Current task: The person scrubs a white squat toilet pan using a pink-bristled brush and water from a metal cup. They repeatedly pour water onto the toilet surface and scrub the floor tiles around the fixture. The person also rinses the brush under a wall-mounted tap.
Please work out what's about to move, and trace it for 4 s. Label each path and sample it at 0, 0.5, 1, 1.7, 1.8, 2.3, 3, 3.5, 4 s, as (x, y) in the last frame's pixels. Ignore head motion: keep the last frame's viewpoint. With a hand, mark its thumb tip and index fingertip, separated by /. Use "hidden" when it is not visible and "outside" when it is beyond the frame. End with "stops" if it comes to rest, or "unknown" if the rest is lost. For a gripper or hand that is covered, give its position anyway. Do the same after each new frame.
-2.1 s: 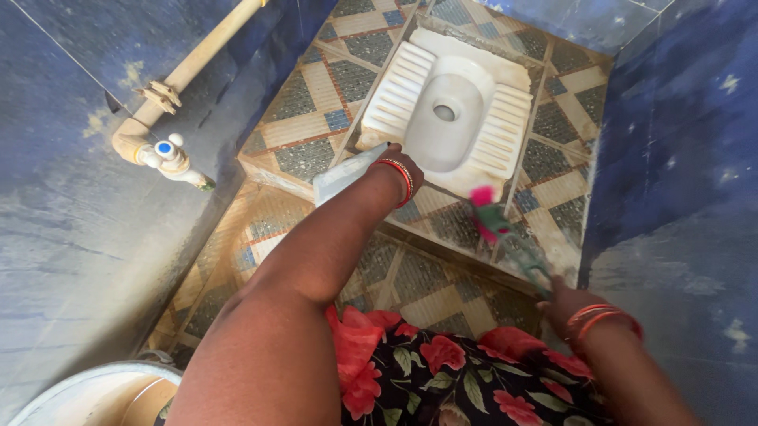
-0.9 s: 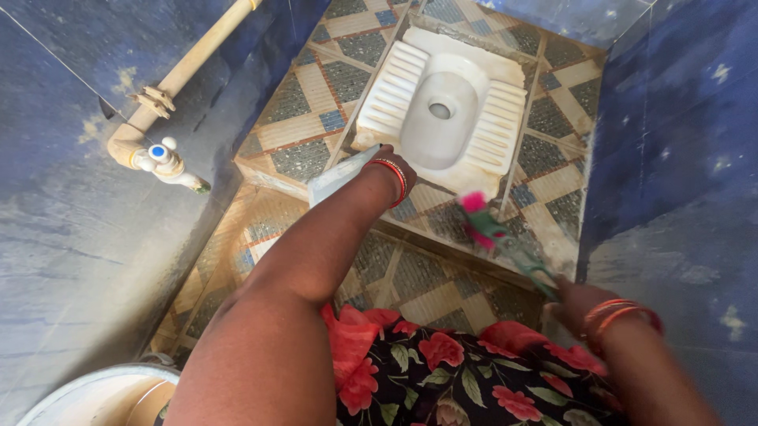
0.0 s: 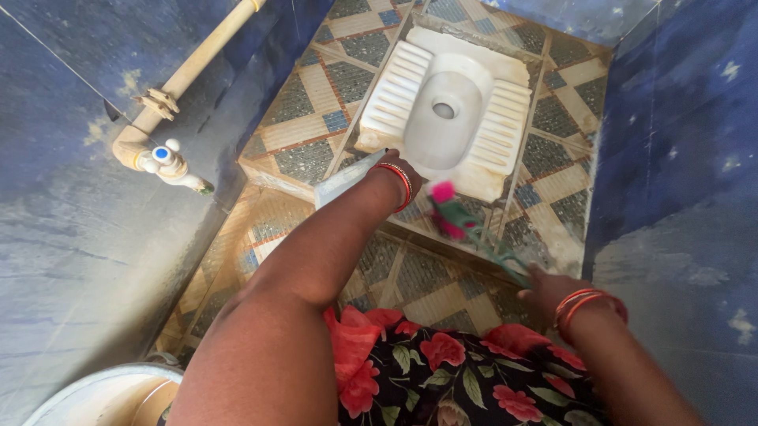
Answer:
green toilet brush with pink bristles: (477, 237) (467, 234) (502, 242) (469, 242) (439, 245) (472, 246) (436, 247) (486, 243) (504, 240)
right hand: (523, 296)/(529, 269) (503, 298)/(515, 265) (529, 302)/(543, 272) (504, 307)/(516, 271) (492, 310)/(498, 273) (508, 309)/(521, 272) (487, 313)/(494, 277) (518, 301)/(533, 268) (531, 298)/(546, 264)

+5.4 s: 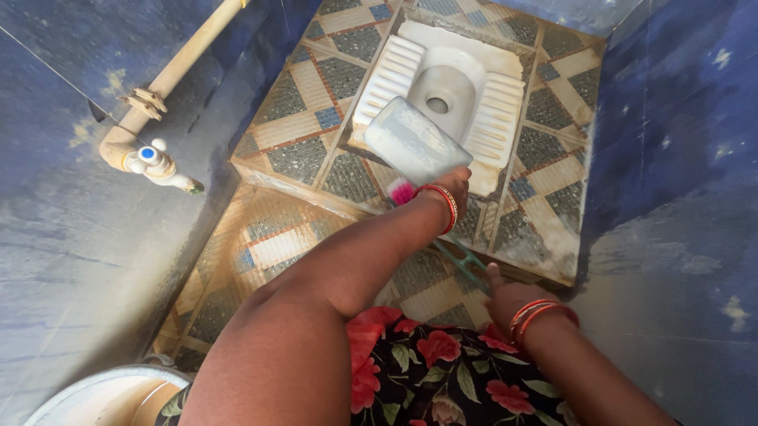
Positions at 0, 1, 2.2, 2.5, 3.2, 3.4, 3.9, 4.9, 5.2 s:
green toilet brush with pink bristles: (447, 246) (446, 246) (363, 217) (373, 205) (316, 232) (319, 241) (323, 254) stops
pale grey water mug: (416, 141) (394, 136) (281, 195) (247, 222) (242, 228) (244, 230) (233, 244) stops
left hand: (440, 216)/(447, 202) (425, 207)/(430, 194) (290, 217)/(295, 215) (263, 246)/(265, 244) (256, 249)/(260, 246) (255, 251)/(260, 246) (232, 213)/(224, 230) (184, 135)/(175, 153) (181, 130)/(171, 150)
right hand: (486, 302)/(496, 265) (491, 304)/(498, 271) (416, 276)/(421, 242) (421, 255)/(428, 223) (373, 287)/(375, 255) (378, 294)/(380, 266) (377, 297)/(377, 266) (375, 303)/(374, 268) (376, 303)/(378, 269)

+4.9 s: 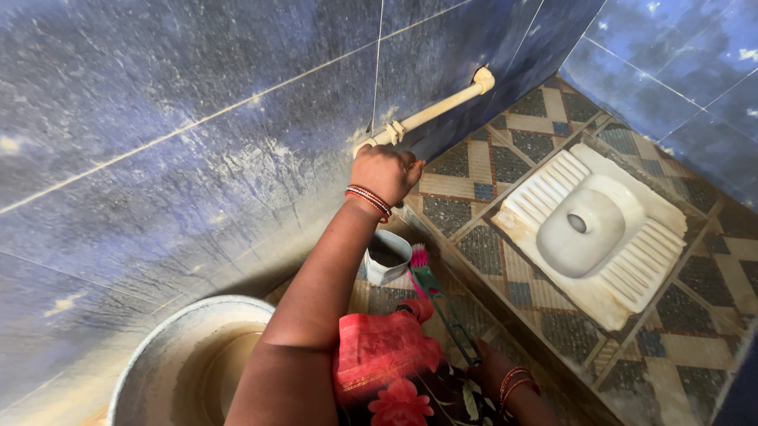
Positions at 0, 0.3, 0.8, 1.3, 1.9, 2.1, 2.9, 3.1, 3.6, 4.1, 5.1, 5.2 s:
green toilet brush with pink bristles: (437, 299) (439, 299) (440, 296) (441, 299) (443, 299) (443, 299) (443, 299) (441, 298) (449, 310) (446, 298) (443, 294) (442, 293)
left hand: (422, 164)/(405, 172) (424, 160)/(406, 169) (424, 160)/(406, 169) (424, 160)/(404, 171) (423, 162)/(402, 170) (422, 159)/(403, 167) (425, 164)/(408, 162) (428, 164)/(389, 133) (436, 284)/(435, 275) (385, 261)/(371, 251) (417, 303)/(418, 293) (413, 306)/(415, 298)

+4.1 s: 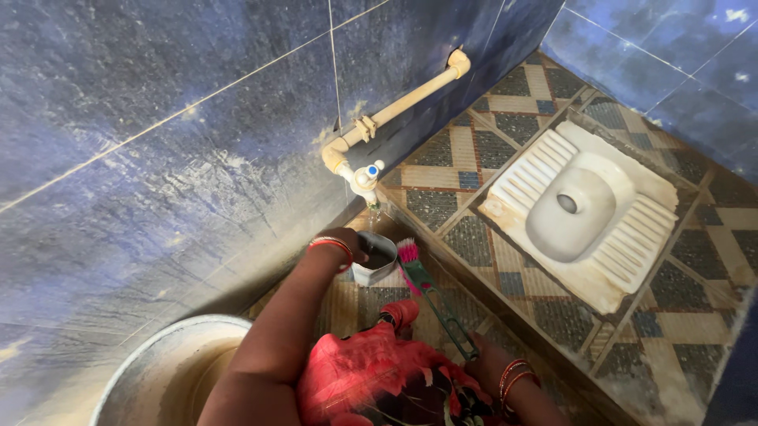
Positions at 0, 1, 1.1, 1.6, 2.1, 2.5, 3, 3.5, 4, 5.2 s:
left hand: (365, 261)/(351, 251) (400, 302)/(402, 291) (396, 306)/(398, 296) (394, 288)/(395, 279) (390, 300)/(393, 287) (440, 283)/(439, 269) (414, 171)/(404, 159) (396, 159)/(387, 158) stops

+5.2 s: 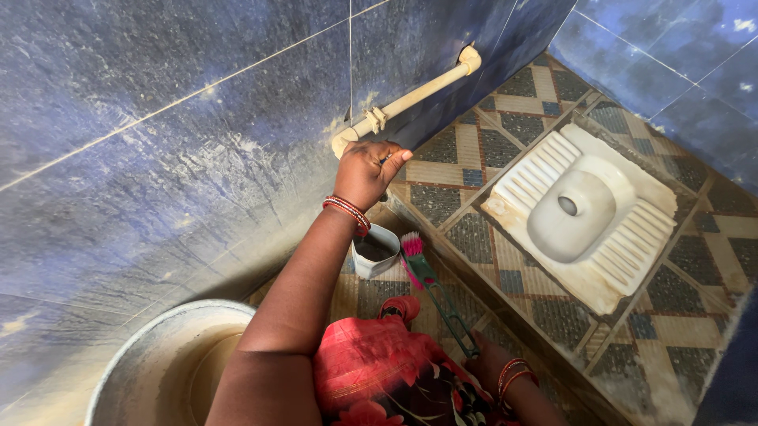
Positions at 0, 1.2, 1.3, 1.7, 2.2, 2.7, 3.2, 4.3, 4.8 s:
left hand: (410, 155)/(401, 154) (411, 156)/(402, 155) (410, 156)/(402, 152) (335, 161)/(342, 170) (381, 273)/(383, 257) (379, 268)/(379, 263) stops

